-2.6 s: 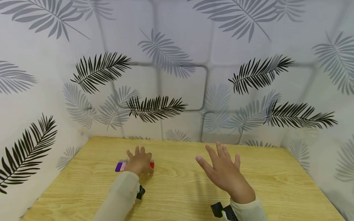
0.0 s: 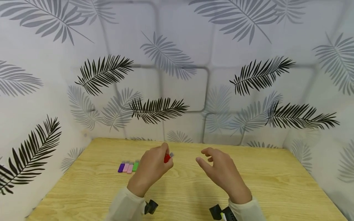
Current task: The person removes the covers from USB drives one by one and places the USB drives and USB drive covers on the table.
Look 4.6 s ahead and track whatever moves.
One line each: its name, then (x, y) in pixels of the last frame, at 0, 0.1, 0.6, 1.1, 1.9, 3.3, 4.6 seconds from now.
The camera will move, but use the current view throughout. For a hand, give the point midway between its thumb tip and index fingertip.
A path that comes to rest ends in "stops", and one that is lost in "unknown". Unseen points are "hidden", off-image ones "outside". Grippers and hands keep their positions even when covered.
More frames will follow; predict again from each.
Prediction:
red USB drive: (167, 158) (168, 159) (171, 162) (171, 162) (172, 163) (177, 167) (178, 164)
clear USB cover: (171, 155) (173, 155) (177, 158) (177, 159) (177, 159) hidden hidden
left hand: (171, 154) (172, 155) (176, 158) (176, 158) (176, 159) (183, 164) (187, 162)
right hand: (197, 152) (196, 152) (195, 153) (195, 153) (196, 152) (181, 163) (187, 161)

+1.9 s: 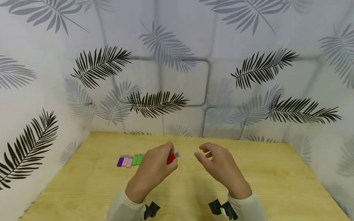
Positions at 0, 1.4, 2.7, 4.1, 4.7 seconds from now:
red USB drive: (171, 158) (177, 163) (179, 160) stops
left hand: (176, 154) (183, 160) (187, 157) stops
right hand: (195, 148) (181, 159) (187, 157) stops

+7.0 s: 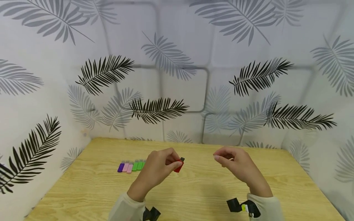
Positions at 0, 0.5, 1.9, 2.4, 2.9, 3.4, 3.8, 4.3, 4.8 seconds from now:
red USB drive: (179, 166) (175, 171) (169, 185) stops
clear USB cover: (216, 157) hidden hidden hidden hidden hidden hidden hidden (240, 180)
left hand: (182, 159) (177, 162) (171, 176) (171, 175) (170, 175) (163, 166) (155, 160) (154, 160) (155, 164)
right hand: (212, 153) (227, 156) (238, 173) (238, 174) (239, 174) (234, 167) (216, 164) (198, 165) (192, 166)

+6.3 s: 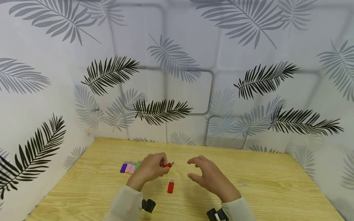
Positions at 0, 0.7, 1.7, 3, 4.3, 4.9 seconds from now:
red USB drive: (168, 166) (178, 172) (179, 173) (180, 172) (181, 169) (181, 168)
clear USB cover: (173, 163) (185, 170) hidden hidden hidden hidden
left hand: (169, 164) (179, 169) (182, 171) (185, 170) stops
right hand: (188, 165) (182, 167) (187, 172) (190, 171) (190, 167) (190, 168)

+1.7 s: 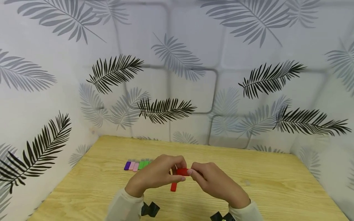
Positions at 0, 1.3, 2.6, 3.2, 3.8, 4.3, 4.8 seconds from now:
right hand: (190, 171) (193, 170) (194, 166) (194, 166) (193, 167) (190, 161) (189, 162)

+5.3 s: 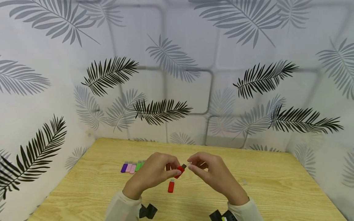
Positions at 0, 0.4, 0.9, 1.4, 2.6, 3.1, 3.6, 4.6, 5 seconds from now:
red USB drive: (180, 171) (173, 171) (164, 174) (161, 180) (162, 186) (164, 187) stops
green USB drive: (147, 164) (147, 164) (147, 164) (147, 164) (147, 164) (147, 164) (147, 164) (150, 168) (151, 173)
clear USB cover: (189, 163) (199, 163) (227, 164) (241, 178) (248, 189) (248, 189) (247, 189) (246, 189) hidden
left hand: (181, 168) (175, 166) (167, 168) (165, 172) (164, 177) (166, 177) (166, 176) (152, 165) (154, 168)
right hand: (188, 160) (198, 160) (223, 160) (238, 172) (244, 182) (244, 182) (245, 181) (228, 165) (213, 162)

